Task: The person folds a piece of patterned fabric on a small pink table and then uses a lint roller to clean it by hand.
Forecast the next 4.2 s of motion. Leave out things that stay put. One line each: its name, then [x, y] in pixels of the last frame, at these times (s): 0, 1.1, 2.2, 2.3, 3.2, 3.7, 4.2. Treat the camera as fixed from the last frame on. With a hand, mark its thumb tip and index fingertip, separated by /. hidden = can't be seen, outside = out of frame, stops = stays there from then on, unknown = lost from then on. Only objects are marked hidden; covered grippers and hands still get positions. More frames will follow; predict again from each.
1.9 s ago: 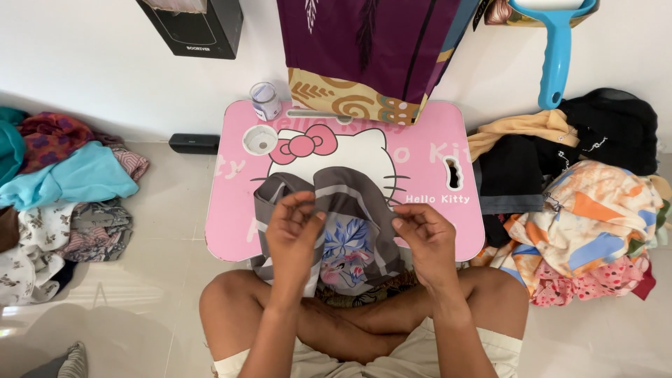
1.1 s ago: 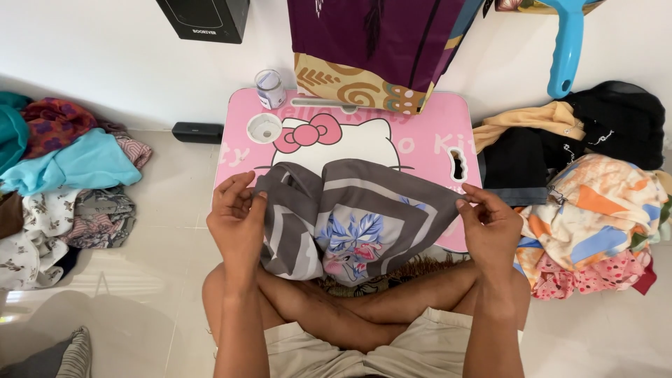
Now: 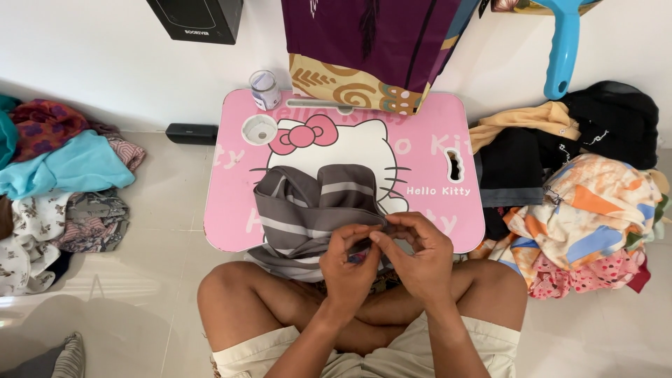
gray floral scarf: [315, 220] [346, 221] [497, 305] [497, 307] [353, 249] [359, 240] [348, 235]
left hand: [378, 239]/[366, 229] [241, 169]/[249, 158] [314, 304]/[326, 294] [318, 298]/[332, 291] [161, 219]/[171, 203] [180, 200]/[187, 191] [142, 191]/[151, 171]
right hand: [377, 234]/[386, 219] [467, 237]/[473, 232] [667, 317]/[657, 330] [666, 342]/[649, 343] [574, 209]/[589, 205] [575, 203]/[589, 198] [571, 207]/[583, 201]

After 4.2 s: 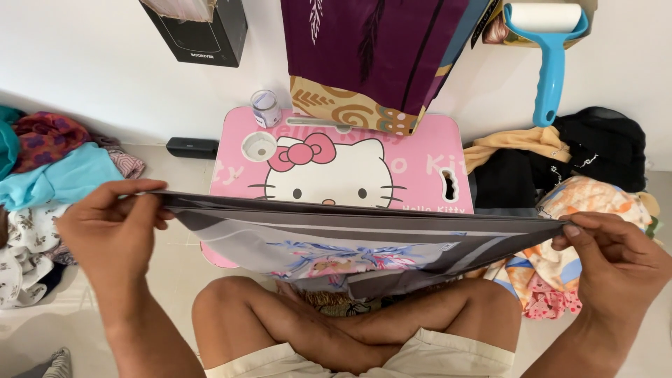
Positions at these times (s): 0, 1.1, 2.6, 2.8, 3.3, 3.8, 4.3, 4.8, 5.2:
gray floral scarf: [352, 247] [342, 248] [337, 247] stops
left hand: [150, 200]/[161, 180] [93, 165]/[107, 151] [100, 173]/[106, 167] [93, 175]/[102, 167] [92, 167]/[96, 163] [99, 166]/[94, 164] [102, 171]/[95, 166] [106, 171]/[101, 166] [114, 172]/[112, 168]
right hand: [568, 223]/[580, 217] [578, 209]/[596, 197] [567, 212]/[583, 205] [564, 212]/[578, 202] [560, 216]/[572, 210] [551, 217]/[575, 222] [547, 217]/[576, 223] [546, 215]/[572, 222] [535, 218]/[555, 223]

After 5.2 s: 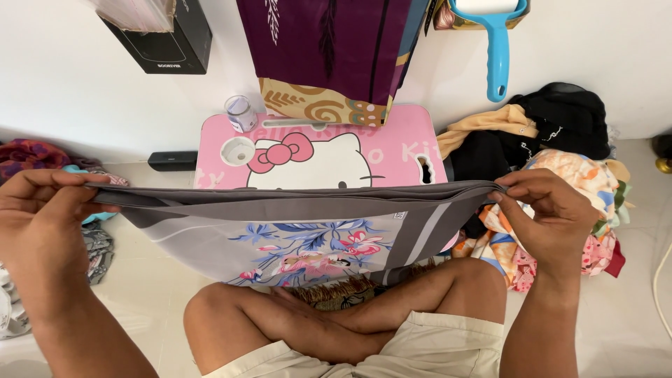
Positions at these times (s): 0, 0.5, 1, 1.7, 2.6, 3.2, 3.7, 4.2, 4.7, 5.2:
gray floral scarf: [304, 235] [304, 235] [305, 235] [301, 236] [317, 234] [380, 261] [388, 261] [390, 260] [395, 260] [394, 268]
left hand: [86, 188]/[82, 184] [87, 184]/[85, 183] [87, 185]/[84, 183] [84, 183]/[77, 181] [132, 198]/[146, 177] [412, 224]/[414, 219] [400, 214]/[406, 223] [396, 208]/[404, 219] [401, 219]/[404, 229] [405, 220]/[402, 229]
right hand: [494, 193]/[511, 195] [497, 195]/[508, 191] [503, 197]/[510, 198] [495, 203]/[499, 204] [500, 194]/[502, 200] [421, 214]/[418, 225] [418, 220]/[419, 226] [415, 216]/[415, 221] [414, 220]/[414, 224] [418, 227]/[415, 229]

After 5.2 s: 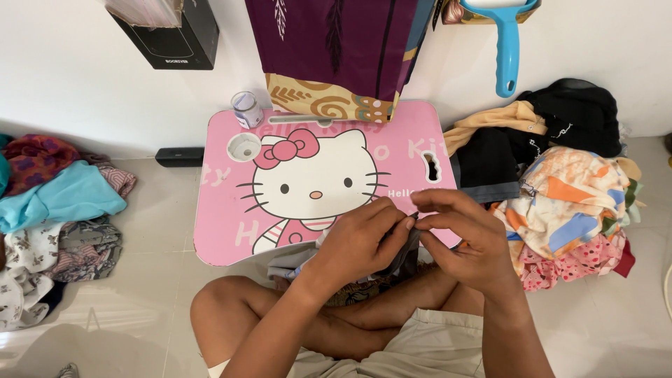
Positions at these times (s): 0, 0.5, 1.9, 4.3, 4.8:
gray floral scarf: [394, 268] [389, 276] [349, 240] hidden [338, 257]
left hand: [405, 219]/[402, 228] [404, 224]/[407, 227] [181, 206]/[178, 179] unknown
right hand: [418, 226]/[415, 228] [415, 228]/[412, 227] [547, 193]/[560, 190] unknown

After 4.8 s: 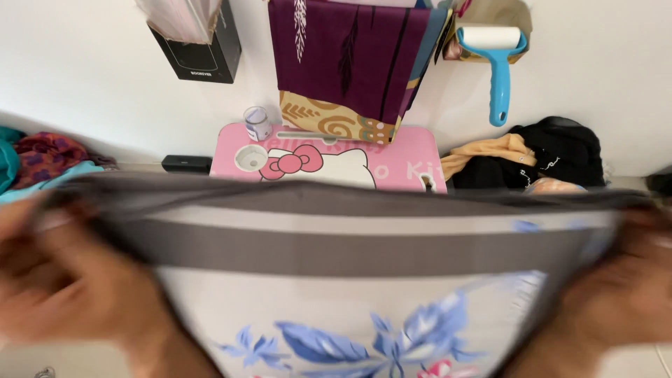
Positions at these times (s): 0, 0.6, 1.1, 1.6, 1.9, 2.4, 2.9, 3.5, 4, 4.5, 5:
gray floral scarf: [352, 278] [341, 257] [333, 225] [332, 225] [333, 227] [336, 259] [336, 248] [335, 239] [336, 250] stops
left hand: [89, 204]/[80, 195] [232, 180]/[231, 176] [230, 163]/[232, 156] [231, 156]/[230, 153] [225, 166]/[223, 165] [208, 246]/[204, 244] [227, 232]/[227, 227] [226, 210]/[225, 207] [219, 241]/[220, 238] [216, 251]/[219, 249] [218, 258]/[221, 254]

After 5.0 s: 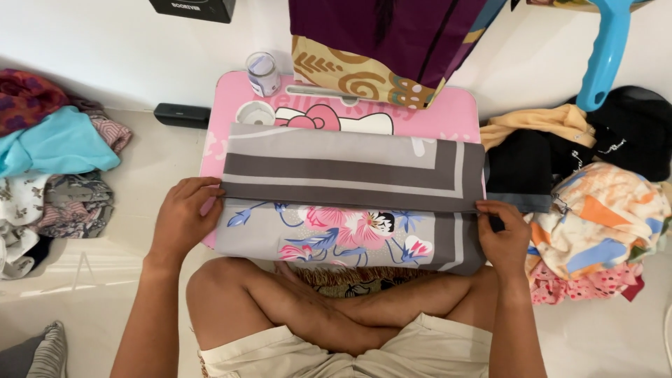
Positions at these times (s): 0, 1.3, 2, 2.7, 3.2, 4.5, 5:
blue lint roller: [611, 37] [611, 37] [611, 37] [611, 37] outside [493, 158] [308, 144]
left hand: [219, 198]/[222, 195] [297, 149]/[276, 120] [289, 147]/[255, 119] [274, 152]/[242, 120] [275, 150]/[244, 119] [259, 147]/[231, 119] [239, 138]/[227, 123]
right hand: [482, 211]/[477, 209] [424, 157]/[440, 131] [443, 155]/[473, 135] [635, 112]/[618, 104] [634, 32]/[646, 27] [503, 166]/[504, 153] [324, 150]/[317, 137]

